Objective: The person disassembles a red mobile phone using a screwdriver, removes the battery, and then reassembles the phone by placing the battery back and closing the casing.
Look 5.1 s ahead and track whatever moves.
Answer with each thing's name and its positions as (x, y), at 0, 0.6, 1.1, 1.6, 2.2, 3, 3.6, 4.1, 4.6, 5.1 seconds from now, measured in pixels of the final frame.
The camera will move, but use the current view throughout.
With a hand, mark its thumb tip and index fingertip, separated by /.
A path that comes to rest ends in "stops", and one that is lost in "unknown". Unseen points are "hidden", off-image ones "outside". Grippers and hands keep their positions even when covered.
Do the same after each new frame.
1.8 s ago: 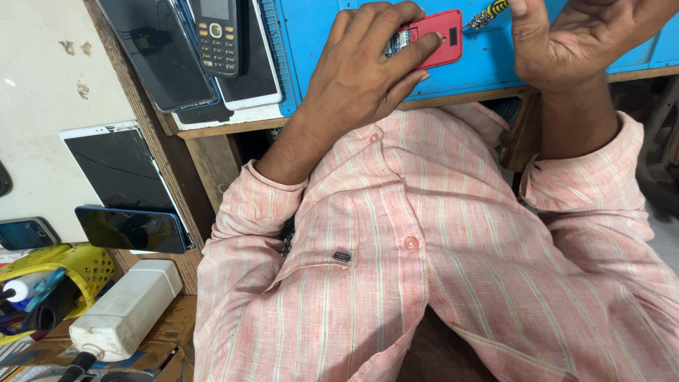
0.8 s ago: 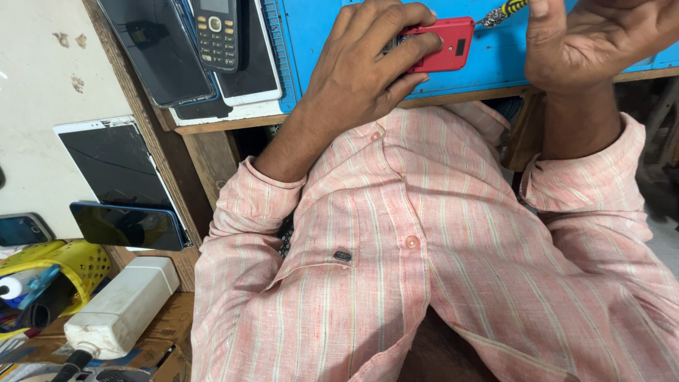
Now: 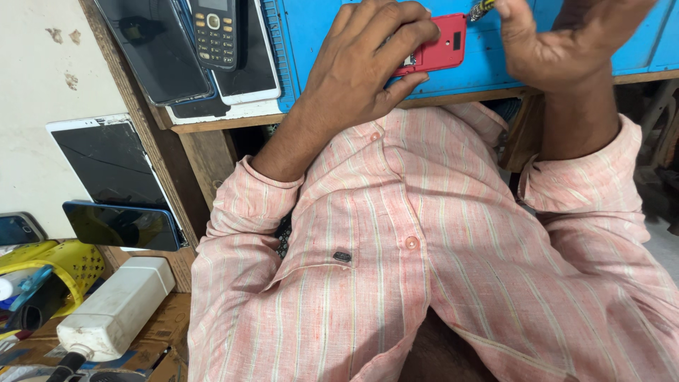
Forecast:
red mobile phone: (426, 46) (459, 42) (460, 54) (463, 52) (468, 41) (425, 33) (426, 41) (420, 42) (422, 48) (417, 40)
yellow and black screwdriver: (488, 5) hidden hidden (563, 3) outside outside outside outside outside outside
left hand: (420, 82)/(426, 36) (442, 81)/outside (438, 91)/(448, 3) (444, 81)/(454, 10) (442, 78)/(450, 12) (421, 75)/(423, 3) (423, 37)/(416, 13) (373, 4)/outside (407, 84)/(409, 16) (415, 76)/(409, 12)
right hand: (511, 13)/outside (486, 24)/outside (503, 40)/outside (527, 16)/outside (496, 19)/outside outside (484, 15)/outside (460, 8)/outside (457, 20)/outside (455, 10)/outside

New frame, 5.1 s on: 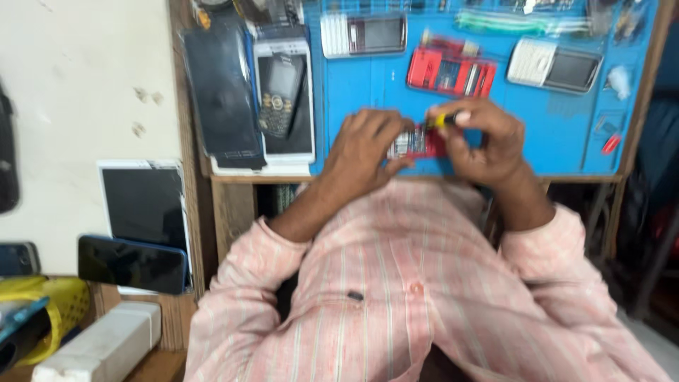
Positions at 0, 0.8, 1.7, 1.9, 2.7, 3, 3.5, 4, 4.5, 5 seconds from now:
red mobile phone: (418, 142) (419, 147) (424, 145) (424, 144) (424, 136) (424, 129) (424, 134) (424, 144) (417, 149) (423, 151)
yellow and black screwdriver: (442, 120) (444, 115) (438, 119) (443, 116) (491, 117) (460, 136) (514, 123) (486, 123) (436, 125) (422, 124)
left hand: (413, 166)/(412, 124) (412, 167)/(406, 135) (413, 165)/(413, 131) (414, 164)/(416, 129) (415, 162)/(415, 119) (414, 156)/(409, 110) (414, 162)/(406, 108) (408, 165)/(388, 98) (404, 167)/(388, 102) (408, 173)/(402, 92)
right hand: (444, 127)/(461, 114) (426, 124)/(465, 107) (432, 127)/(456, 109) (431, 125)/(463, 107) (480, 125)/(545, 110) (453, 146)/(497, 128) (505, 126)/(582, 129) (475, 127)/(537, 120) (429, 133)/(475, 118) (416, 142)/(450, 117)

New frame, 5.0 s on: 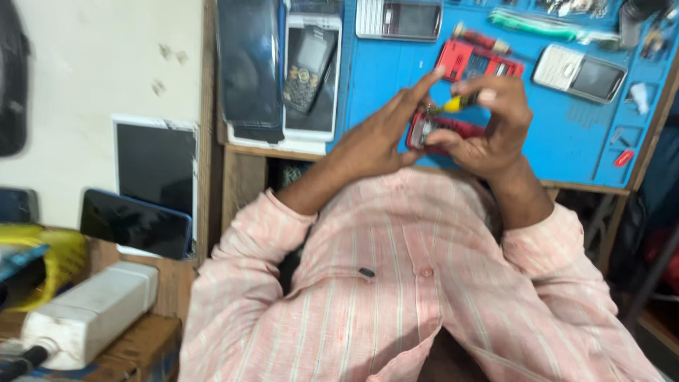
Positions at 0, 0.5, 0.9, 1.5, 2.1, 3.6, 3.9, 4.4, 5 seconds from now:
red mobile phone: (446, 135) (443, 130) (444, 131) (449, 131) (449, 131) (456, 129) stops
yellow and black screwdriver: (454, 104) (443, 98) (460, 102) (520, 81) (549, 64) (556, 150) (562, 149) (569, 144) (574, 136)
left hand: (426, 157)/(436, 68) (424, 153)/(433, 59) (425, 155)/(439, 67) (426, 155)/(437, 71) (424, 149)/(446, 85) (424, 150)/(438, 104) (428, 151)/(439, 105) (428, 150)/(446, 102) (431, 146)/(445, 95)
right hand: (443, 123)/(488, 97) (429, 129)/(467, 94) (443, 114)/(486, 93) (502, 91)/(572, 68) (534, 66)/(615, 43) (538, 154)/(602, 156) (543, 154)/(610, 157) (551, 147)/(620, 151) (551, 143)/(611, 131)

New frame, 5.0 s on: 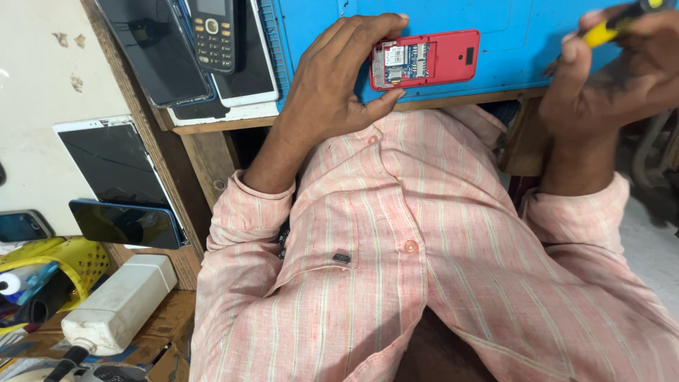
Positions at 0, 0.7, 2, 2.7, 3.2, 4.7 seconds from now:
red mobile phone: (424, 59) (402, 35) (404, 37) (356, 27) (373, 25) outside
yellow and black screwdriver: (601, 34) (512, 0) (473, 45) stops
left hand: (402, 90)/(401, 18) (400, 81)/(363, 13) (395, 130)/(352, 28) (376, 37)/outside (394, 47)/outside (366, 28)/outside
right hand: (567, 51)/(659, 15) (505, 32)/(526, 5) (423, 35)/(405, 8) (391, 62)/(370, 28) (396, 49)/(383, 22) outside

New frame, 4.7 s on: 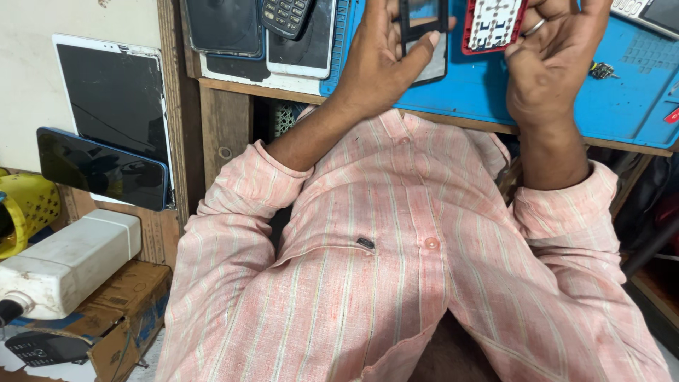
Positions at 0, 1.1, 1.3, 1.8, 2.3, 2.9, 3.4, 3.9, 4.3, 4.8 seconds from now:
red mobile phone: (494, 15) (480, 18) (463, 15) (478, 24) (473, 22) (470, 20) (474, 11) stops
black phone front cover: (423, 34) outside stops
left hand: (436, 36)/outside (457, 61)/outside (456, 40)/outside (464, 58)/(467, 3) (459, 60)/(461, 3) (447, 60)/outside (449, 61)/(457, 2) (449, 63)/outside (448, 63)/outside (449, 63)/outside
right hand: (519, 38)/outside (491, 57)/outside (476, 60)/outside (473, 67)/outside (483, 56)/(529, 39) (479, 63)/(486, 63) (472, 64)/(487, 58) (469, 60)/(490, 51) stops

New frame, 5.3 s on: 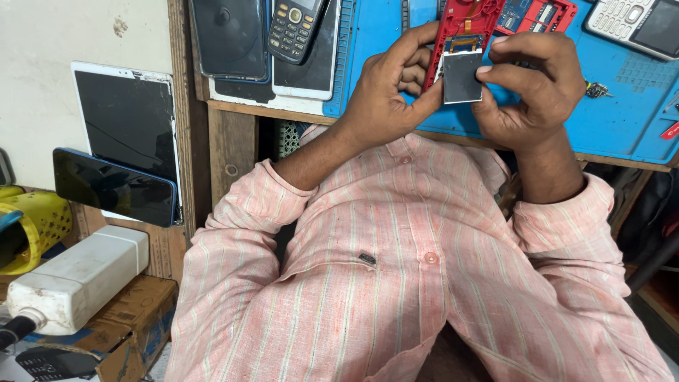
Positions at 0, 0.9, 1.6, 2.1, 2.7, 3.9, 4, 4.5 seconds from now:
red mobile phone: (464, 38) (482, 51) (480, 53) (481, 53) (482, 56) (478, 49) (480, 50) (481, 57)
left hand: (443, 87)/(446, 22) (453, 94)/(459, 34) stops
right hand: (466, 79)/(486, 68) (491, 75)/(507, 48) (487, 75)/(505, 51) (473, 75)/(500, 44) (505, 77)/(491, 71) (518, 18)/outside (519, 29)/outside (501, 37)/(515, 4)

